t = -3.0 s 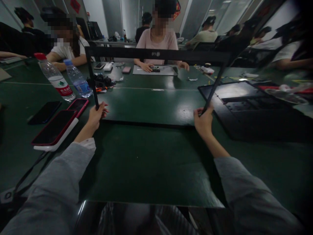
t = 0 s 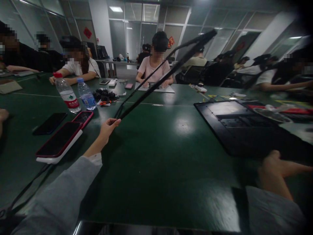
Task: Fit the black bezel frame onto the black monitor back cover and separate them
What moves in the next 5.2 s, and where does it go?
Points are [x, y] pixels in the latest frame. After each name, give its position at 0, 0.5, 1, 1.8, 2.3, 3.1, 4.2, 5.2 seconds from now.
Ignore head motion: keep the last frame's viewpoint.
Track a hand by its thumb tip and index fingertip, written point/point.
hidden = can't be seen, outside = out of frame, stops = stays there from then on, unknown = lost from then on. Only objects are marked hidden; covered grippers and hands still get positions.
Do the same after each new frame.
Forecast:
black monitor bezel frame: [164, 73] [159, 72] [162, 90] [159, 111] [159, 116] [157, 117] [154, 118] [152, 119]
black monitor back cover: [249, 129] hidden hidden [158, 118] [158, 118] [158, 118] [154, 119] [153, 120]
left hand: [131, 120]/[126, 123] [128, 119]/[122, 121] [131, 122]/[125, 122] [136, 129]/[133, 125] [139, 130]/[136, 127] [127, 123]/[125, 117] [125, 124]/[123, 126] [124, 122]/[120, 126]

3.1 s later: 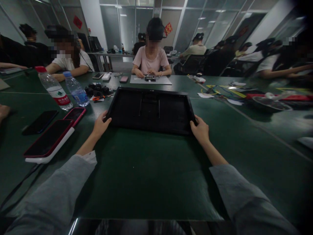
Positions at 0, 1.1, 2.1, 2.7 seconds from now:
black monitor bezel frame: [151, 111] [147, 113] [146, 113] [150, 120]
black monitor back cover: [150, 112] [147, 113] [146, 114] [150, 120]
left hand: [120, 119]/[117, 112] [117, 120]/[116, 122] [116, 118]/[114, 122] [114, 117]/[114, 125]

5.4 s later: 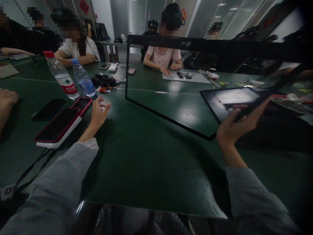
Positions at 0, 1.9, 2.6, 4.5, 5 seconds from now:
black monitor bezel frame: [196, 82] [151, 112] [156, 111] [167, 71] [169, 76]
black monitor back cover: [262, 117] [262, 117] [262, 117] hidden [199, 110]
left hand: [119, 104]/[111, 97] [121, 114]/[118, 110] [137, 125]/[133, 122] [129, 108]/[125, 108] [130, 111]/[126, 108]
right hand: [245, 111]/[274, 97] [202, 124]/[201, 119] [208, 123]/[206, 120] unknown

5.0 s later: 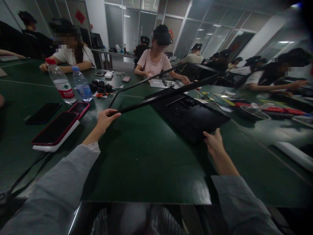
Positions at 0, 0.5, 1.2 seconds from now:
black monitor bezel frame: [164, 86] [159, 105] [157, 113]
black monitor back cover: [188, 114] [157, 113] [157, 113]
left hand: [130, 115]/[126, 113] [133, 120]/[130, 117] [139, 133]/[135, 128]
right hand: [211, 132]/[225, 127] [224, 115]/[213, 117] [204, 124]/[207, 116]

